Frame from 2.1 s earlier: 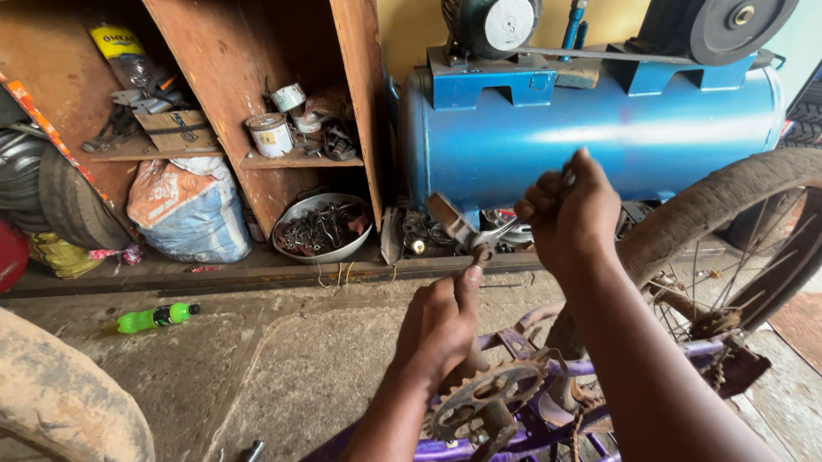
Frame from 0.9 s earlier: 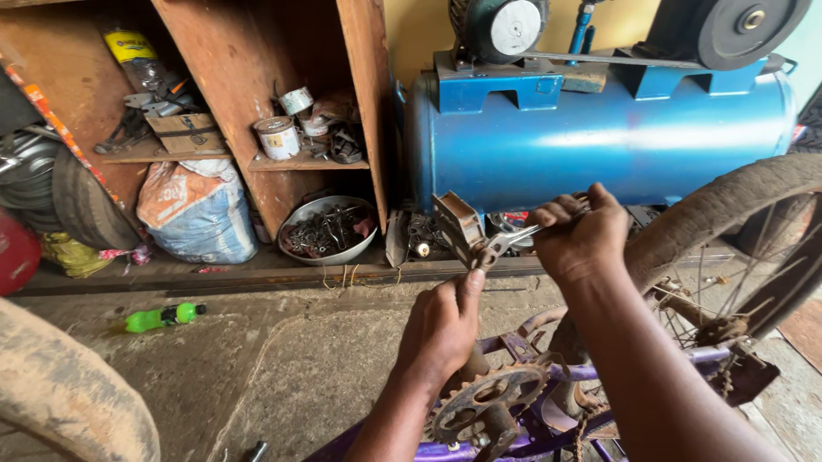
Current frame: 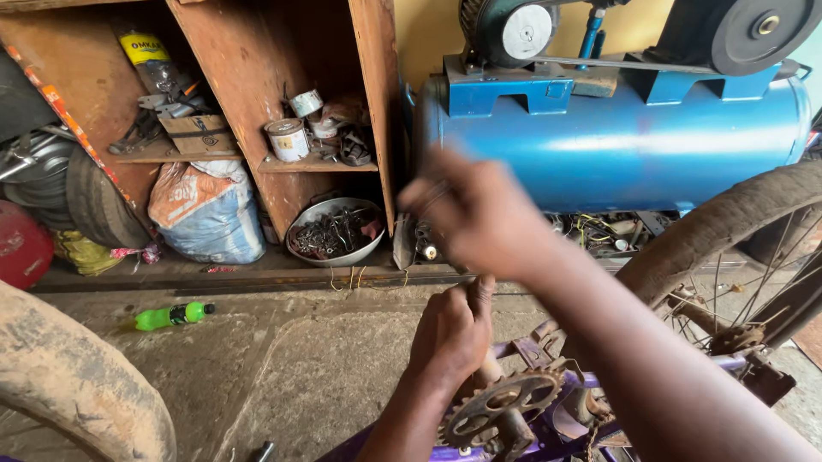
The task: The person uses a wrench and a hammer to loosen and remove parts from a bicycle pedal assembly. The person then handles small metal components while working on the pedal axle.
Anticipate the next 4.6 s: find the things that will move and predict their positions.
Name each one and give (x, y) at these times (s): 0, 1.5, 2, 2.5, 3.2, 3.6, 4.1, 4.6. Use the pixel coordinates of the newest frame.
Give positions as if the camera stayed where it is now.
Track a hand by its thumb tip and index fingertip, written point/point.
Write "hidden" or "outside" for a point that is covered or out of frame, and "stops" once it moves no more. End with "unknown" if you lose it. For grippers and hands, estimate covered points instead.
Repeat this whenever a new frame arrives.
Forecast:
silver open-ended wrench: hidden hidden hidden (542, 226) (515, 250) (503, 282) (496, 275) (521, 236)
worn bicycle pedal: (471, 225) (471, 225) (471, 238) (440, 230) (440, 230) (440, 230) (440, 230) (443, 223)
left hand: (491, 279)/(484, 308) (504, 278)/(505, 289) (493, 278)/(490, 314) (483, 280)/(486, 308) (470, 276)/(479, 298) (465, 274)/(479, 298) (457, 272)/(475, 313) (474, 274)/(485, 309)
right hand: (427, 204)/(433, 195) (396, 279)/(393, 271) (518, 150)/(512, 179) (622, 182)/(594, 192) (540, 233)/(534, 244) (505, 292)/(506, 301) (494, 286)/(498, 307) (554, 217)/(556, 211)

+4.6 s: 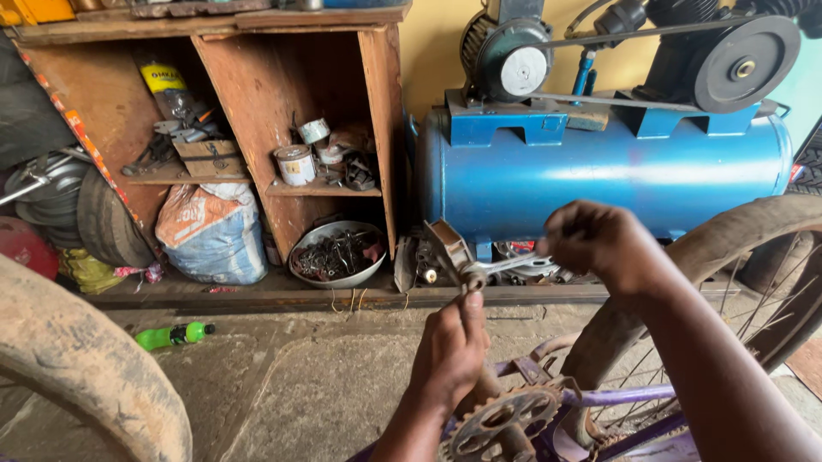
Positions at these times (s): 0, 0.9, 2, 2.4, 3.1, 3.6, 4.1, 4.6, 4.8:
silver open-ended wrench: (519, 261) hidden (527, 235) (523, 249) (519, 266) (472, 221) (528, 243) (521, 229) (523, 237)
worn bicycle pedal: (450, 249) (452, 261) (470, 254) (479, 246) (459, 252) (472, 255) (460, 253) (459, 255) (482, 238)
left hand: (476, 295)/(487, 328) (487, 300)/(483, 305) (484, 302)/(484, 324) (505, 317)/(496, 315) (481, 299)/(483, 322) (482, 302)/(487, 317) (483, 299)/(485, 323) (490, 300)/(489, 313) (492, 315)/(484, 303)
right hand: (549, 243)/(551, 238) (463, 239)/(459, 216) (531, 216)/(552, 178) (451, 293)/(440, 267) (542, 247)/(534, 252) (482, 232)/(497, 174) (564, 222)/(552, 223) (523, 210)/(535, 186) (438, 275)/(399, 250)

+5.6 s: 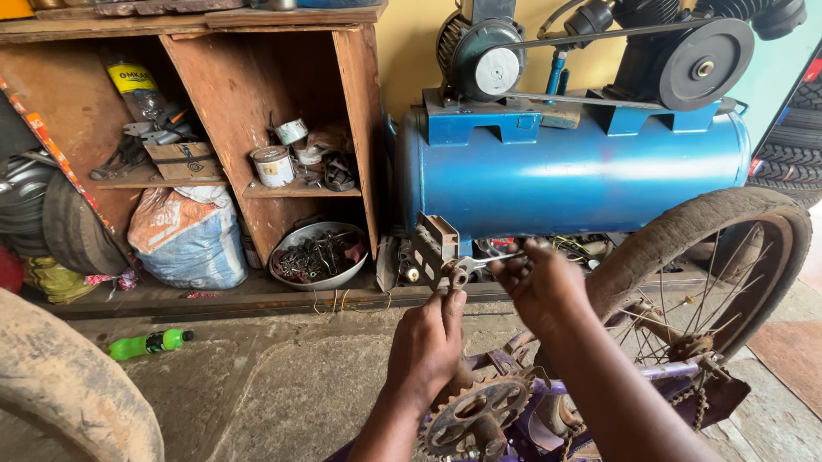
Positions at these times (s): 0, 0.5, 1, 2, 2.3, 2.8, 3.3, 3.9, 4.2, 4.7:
silver open-ended wrench: (501, 258) (496, 236) (488, 205) (565, 257) (543, 250) (455, 317) (458, 310) (457, 316) (461, 305) (458, 308)
left hand: (457, 295)/(461, 312) (458, 299)/(454, 304) (462, 293)/(460, 317) (447, 326)/(429, 299) (445, 326)/(426, 302) (438, 330)/(425, 309) (429, 342)/(425, 340) (426, 352)/(419, 348) stops
right hand: (533, 242)/(524, 245) (446, 205)/(447, 167) (517, 176)/(532, 145) (576, 233)/(581, 214) (524, 270)/(526, 237) (452, 333)/(460, 333) stops

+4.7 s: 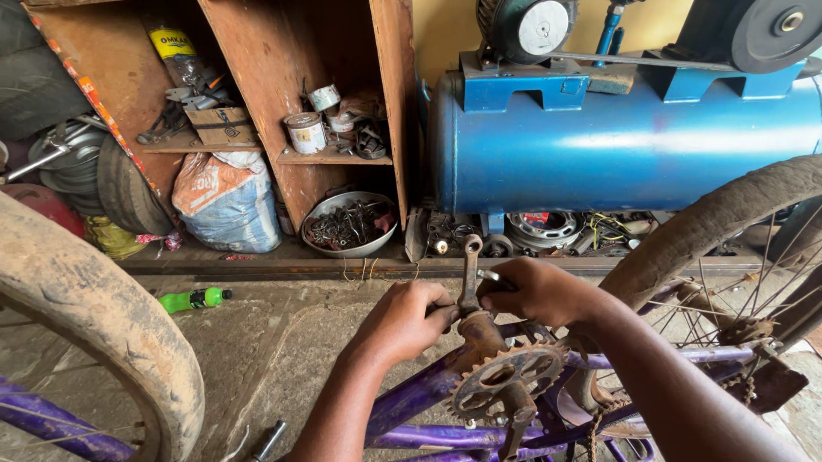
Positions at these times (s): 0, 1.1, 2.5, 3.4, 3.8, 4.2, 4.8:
silver open-ended wrench: (491, 275) (493, 278) (666, 244) outside outside (497, 214) (419, 262)
rusty metal crank arm: (470, 273) (470, 273) (470, 273) (470, 273) (470, 273) (470, 273) (447, 271)
metal claw hammer: hidden hidden hidden outside outside outside (680, 310)
left hand: (455, 314)/(447, 314) (456, 310)/(450, 316) (592, 265)/(644, 309) outside outside (551, 223)/(523, 240) (456, 277)/(443, 296)
right hand: (484, 301)/(493, 304) (485, 306)/(480, 293) (638, 259)/(628, 250) outside outside outside (610, 293)/(604, 264)

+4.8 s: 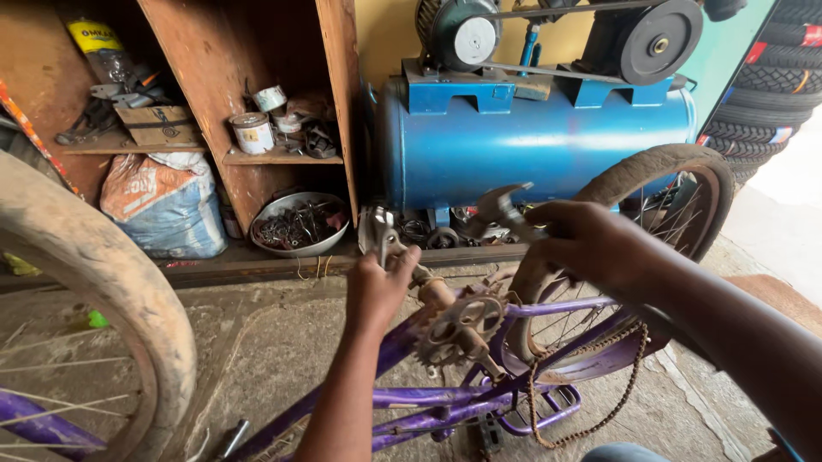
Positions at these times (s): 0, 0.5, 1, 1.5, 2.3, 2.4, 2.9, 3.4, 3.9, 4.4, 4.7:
silver open-ended wrench: (383, 246) (396, 263) (393, 266) (400, 273) (375, 291) (355, 284) (370, 255) (363, 209) (389, 221) (416, 396) (444, 401)
rusty metal crank arm: (403, 257) (409, 262) (403, 260) (407, 257) (408, 262) (409, 263) (399, 257) (390, 243) (377, 223) (395, 363) (417, 366)
metal claw hammer: (572, 257) (479, 254) (467, 285) (454, 242) (312, 211) (309, 211) (309, 219) (334, 231) (608, 257) (618, 427) outside
left hand: (414, 256)/(404, 273) (410, 271)/(404, 272) (404, 269)/(398, 272) (406, 284)/(408, 288) (373, 305)/(376, 308) (363, 299)/(366, 307) (384, 260)/(391, 260) (381, 252)/(375, 250) (406, 232)/(419, 249) (441, 371)/(446, 392) (468, 396)/(474, 383)
right hand: (527, 249)/(523, 232) (472, 237)/(477, 201) (469, 263)/(470, 260) (448, 246)/(464, 236) (380, 242)/(373, 203) (382, 242)/(372, 202) (361, 221)/(356, 213) (387, 231)/(366, 218) (565, 230)/(571, 227) (603, 385)/(600, 385) (568, 443)/(563, 445)

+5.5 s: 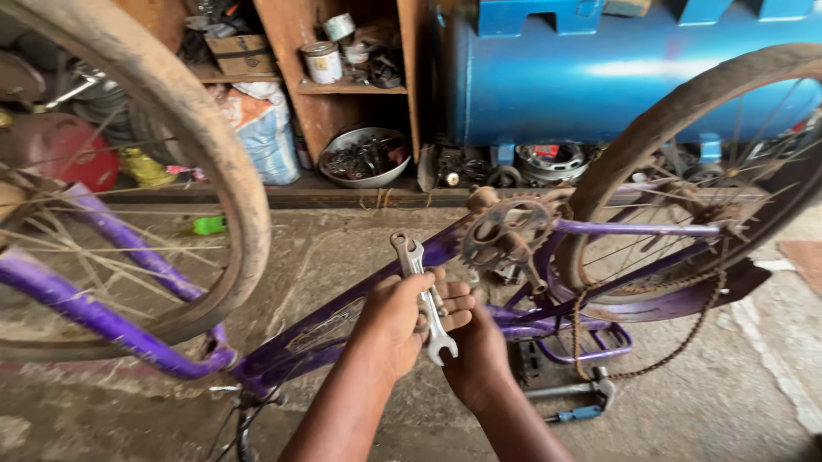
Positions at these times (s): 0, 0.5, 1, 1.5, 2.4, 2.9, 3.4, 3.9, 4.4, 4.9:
silver open-ended wrench: (426, 302) (411, 291) (423, 239) (447, 208) (457, 196) (472, 263) (396, 239) outside outside outside
rusty metal crank arm: (408, 269) (392, 251) (412, 195) (424, 193) (438, 194) (457, 236) (352, 221) outside outside hidden
small metal cotter pin: hidden hidden (474, 175) (483, 207) (492, 221) (466, 207) hidden hidden hidden hidden
left hand: (429, 277)/(446, 276) (417, 259)/(422, 263) (438, 213)/(445, 207) (467, 203)/(469, 217) (474, 215)/(475, 218) (443, 192)/(487, 209) (372, 239)/(373, 227) outside outside outside
right hand: (470, 297)/(439, 297) (453, 283)/(432, 280) (500, 178)/(495, 188) (515, 198)/(506, 193) (506, 201)/(490, 195) (477, 205)/(476, 199) (393, 199)/(388, 206) outside outside (7, 461)/(12, 455)

